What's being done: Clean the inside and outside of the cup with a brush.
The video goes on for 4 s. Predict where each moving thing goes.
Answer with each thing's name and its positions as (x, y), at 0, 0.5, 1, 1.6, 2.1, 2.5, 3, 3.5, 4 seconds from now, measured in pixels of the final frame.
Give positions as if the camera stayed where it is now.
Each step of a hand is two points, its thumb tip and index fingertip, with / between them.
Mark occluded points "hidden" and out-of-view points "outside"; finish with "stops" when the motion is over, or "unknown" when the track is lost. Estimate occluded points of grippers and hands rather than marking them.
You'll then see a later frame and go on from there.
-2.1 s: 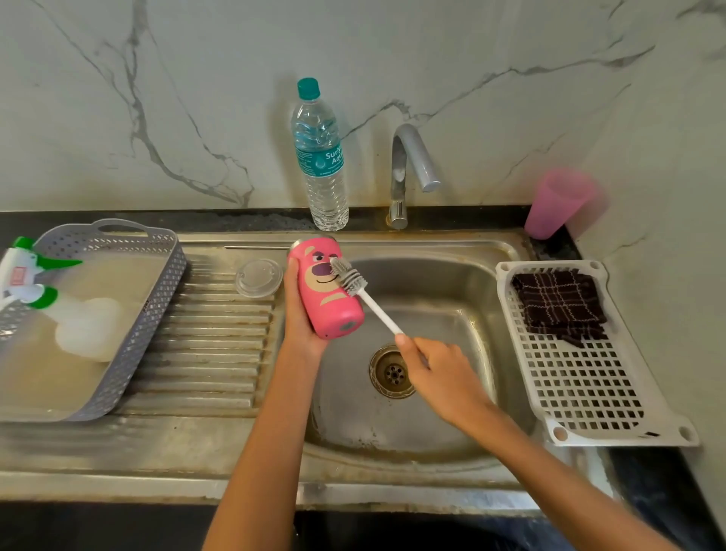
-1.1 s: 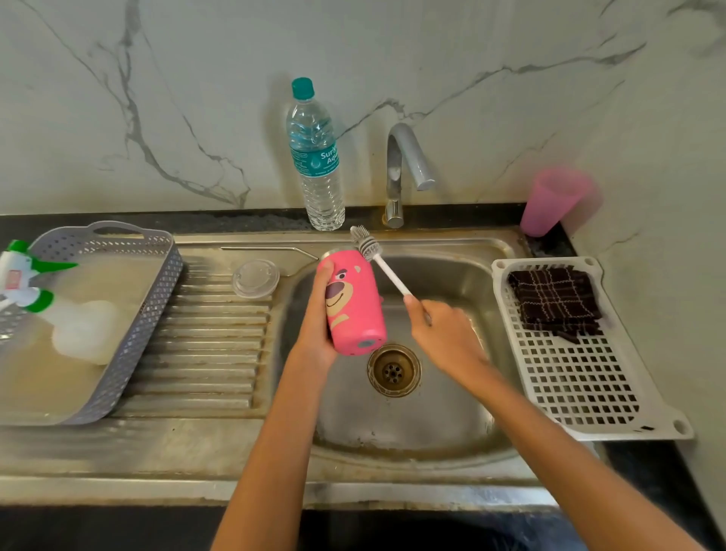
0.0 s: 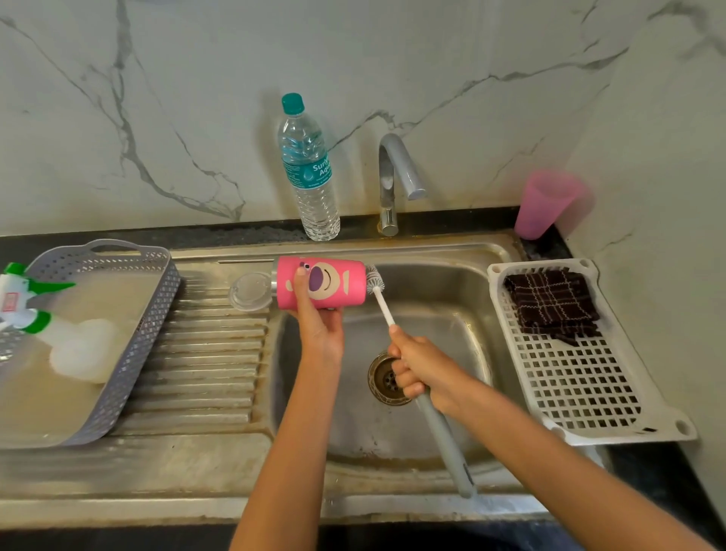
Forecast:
pink cartoon bear cup: (320, 283) (312, 284) (310, 281) (305, 267) (332, 271) (324, 264) (321, 263) (329, 266) (324, 260)
white bottle brush with gray handle: (391, 324) (383, 324) (380, 319) (381, 321) (389, 297) (387, 304) (387, 307) (390, 297) (395, 319)
left hand: (308, 268)/(304, 270) (299, 271)/(302, 268) (296, 269)/(302, 268) (294, 252)/(299, 257) (324, 258)/(307, 270) (319, 253)/(300, 263) (316, 250)/(297, 261) (320, 252)/(308, 264) (317, 244)/(303, 258)
right hand: (392, 325)/(396, 352) (382, 324)/(387, 351) (379, 320)/(384, 347) (379, 323)/(383, 358) (387, 296)/(384, 323) (386, 307)/(390, 333) (387, 308)/(393, 333) (389, 297)/(392, 321) (391, 322)/(393, 348)

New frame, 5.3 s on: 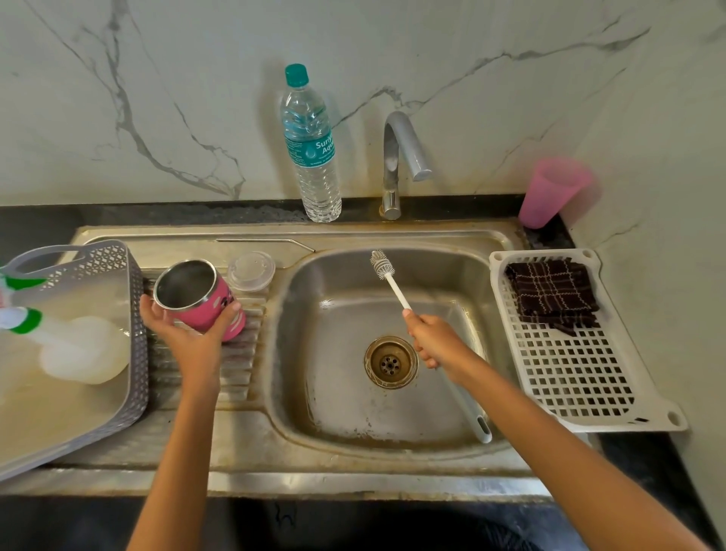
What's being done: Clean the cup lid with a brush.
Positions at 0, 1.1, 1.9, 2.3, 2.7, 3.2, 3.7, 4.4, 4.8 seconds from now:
white bottle brush with gray handle: (406, 306) (416, 327) (431, 333) (436, 335) (434, 332) (425, 342) (436, 331) (450, 323) (437, 330)
clear round cup lid: (251, 270) hidden (364, 287) (363, 292) (361, 288) (366, 289) (377, 288) (380, 288) (371, 289)
left hand: (237, 305)/(148, 292) (278, 267)/(243, 254) (353, 260)/(373, 273) (357, 264)/(379, 274) (354, 260)/(378, 269) (355, 266)/(378, 271) (363, 266)/(389, 272) (372, 263)/(395, 267) (360, 263)/(384, 267)
right hand: (406, 308)/(408, 333) (421, 335)/(416, 347) (435, 332)/(440, 341) (440, 333)/(446, 342) (436, 332)/(440, 348) (429, 342)/(436, 362) (438, 331)/(442, 348) (452, 325)/(456, 346) (439, 332)/(443, 347)

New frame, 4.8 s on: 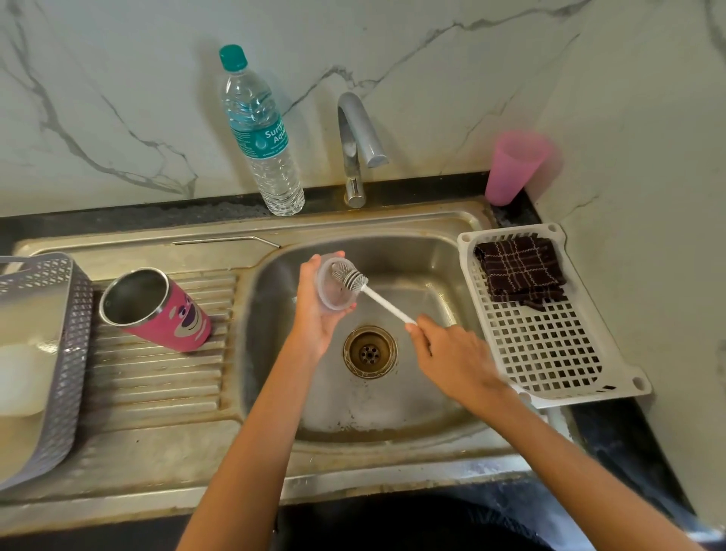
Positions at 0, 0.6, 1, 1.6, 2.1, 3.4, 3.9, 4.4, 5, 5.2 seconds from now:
white bottle brush with gray handle: (407, 319) (391, 335) (393, 326) (386, 311) (390, 298) (373, 317) (378, 313) (370, 317) (349, 314) (362, 288)
clear round cup lid: (337, 283) (335, 292) (329, 292) (332, 276) (333, 270) (317, 250) (336, 261) (320, 260) (294, 258) (324, 262)
left hand: (323, 257)/(350, 259) (320, 267)/(343, 270) (307, 263)/(328, 267) (317, 246)/(329, 267) (319, 243)/(332, 250) (287, 234)/(319, 234) (309, 242)/(335, 256) (296, 250)/(318, 254) (286, 236)/(303, 239) (307, 241)/(320, 241)
right hand: (409, 321)/(415, 335) (394, 335)/(404, 348) (390, 329)/(397, 351) (384, 312)/(391, 340) (389, 298)/(397, 332) (370, 321)/(378, 339) (380, 320)/(395, 334) (367, 322)/(380, 333) (348, 312)/(357, 339) (360, 288)/(368, 318)

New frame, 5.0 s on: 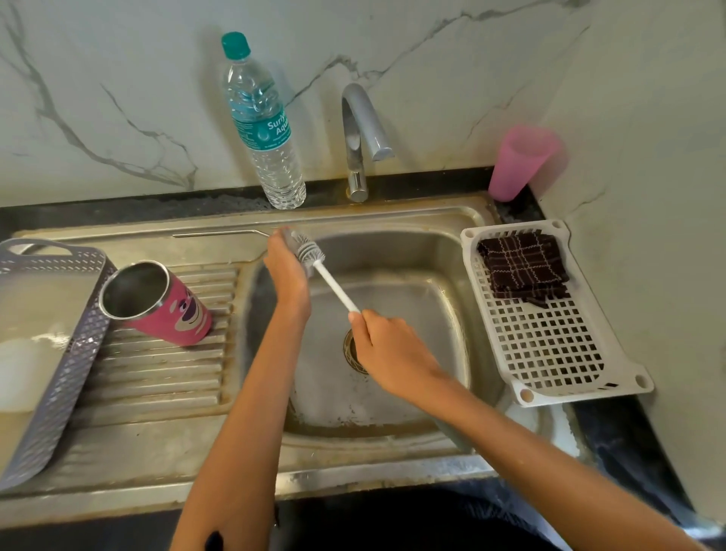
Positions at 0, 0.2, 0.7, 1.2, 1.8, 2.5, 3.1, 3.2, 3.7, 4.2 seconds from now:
white bottle brush with gray handle: (353, 309) (367, 283) (382, 281) (374, 285) (400, 321) (387, 329) (390, 312) (386, 325) (396, 324) (388, 306)
clear round cup lid: (297, 252) (327, 257) (337, 254) (347, 276) (343, 278) (319, 266) (345, 275) (330, 268) (339, 268) (343, 267)
left hand: (289, 230)/(305, 233) (310, 235)/(323, 235) (322, 233)/(330, 233) (329, 257)/(354, 260) (314, 259)/(338, 264) (291, 254)/(308, 254) (312, 260)/(328, 264) (301, 256)/(320, 258) (308, 259)/(331, 263) (322, 255)/(345, 266)
right hand: (351, 307)/(360, 335) (364, 283)/(372, 314) (378, 281)/(384, 313) (375, 285)/(372, 314) (396, 324)/(404, 333) (383, 333)/(391, 345) (386, 315)/(394, 327) (383, 330)/(392, 341) (391, 327)/(399, 344) (383, 309)/(389, 332)

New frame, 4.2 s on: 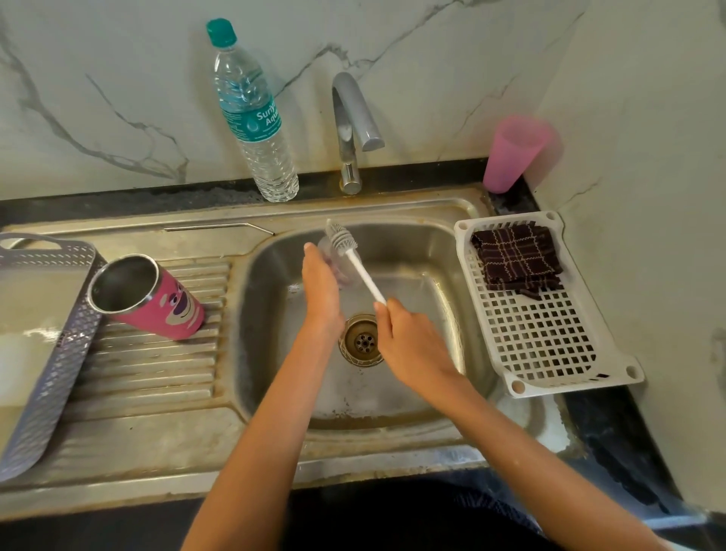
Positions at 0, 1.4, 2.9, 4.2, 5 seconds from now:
clear round cup lid: (335, 260) (324, 270) (314, 263) (320, 252) (318, 256)
left hand: (313, 248)/(337, 259) (299, 264)/(314, 266) (294, 268)/(308, 255) (302, 239)/(327, 237) (302, 243)/(328, 249)

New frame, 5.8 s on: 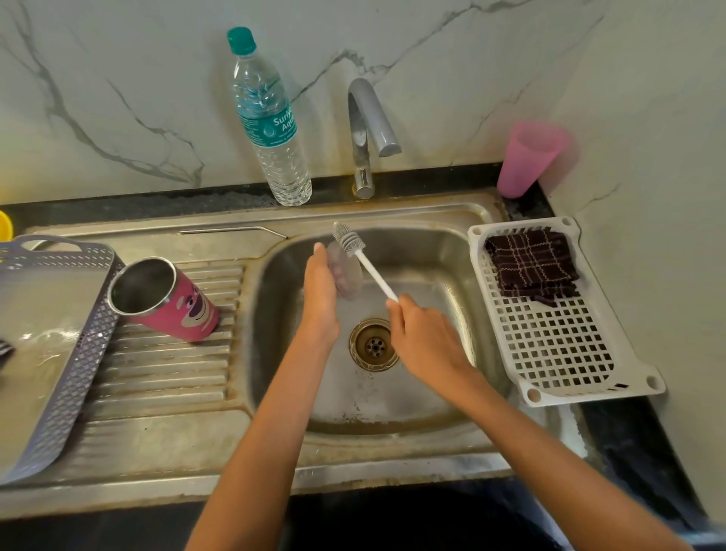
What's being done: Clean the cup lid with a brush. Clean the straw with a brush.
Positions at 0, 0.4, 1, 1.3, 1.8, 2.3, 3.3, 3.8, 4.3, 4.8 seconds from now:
white bottle brush with gray handle: (392, 296) (390, 312) (396, 306) (389, 303) (393, 295) (396, 293) (385, 314) (380, 313) (388, 310) (390, 294)
clear round cup lid: (344, 270) (263, 259) (209, 241) (209, 244) stops
bent metal straw: (235, 229) (235, 229) (235, 229) (235, 229) (228, 226) (197, 191) (330, 274) (319, 274) (324, 273) (320, 268)
left hand: (320, 246)/(344, 258) (276, 255)/(271, 260) (238, 251)/(220, 247) (237, 252)/(209, 242) (264, 246)/(271, 236) (235, 210)/(252, 190) (300, 260)/(293, 265) (300, 275)/(293, 275) (299, 274)/(293, 272) (292, 269)/(286, 265)
right hand: (389, 298)/(394, 318) (387, 314)/(396, 340) (393, 310)/(401, 336) (386, 306)/(395, 332) (389, 296)/(400, 323) (393, 295)/(402, 321) (384, 321)/(388, 335) (376, 318)/(381, 335) (385, 312)/(389, 331) (388, 297)/(391, 315)

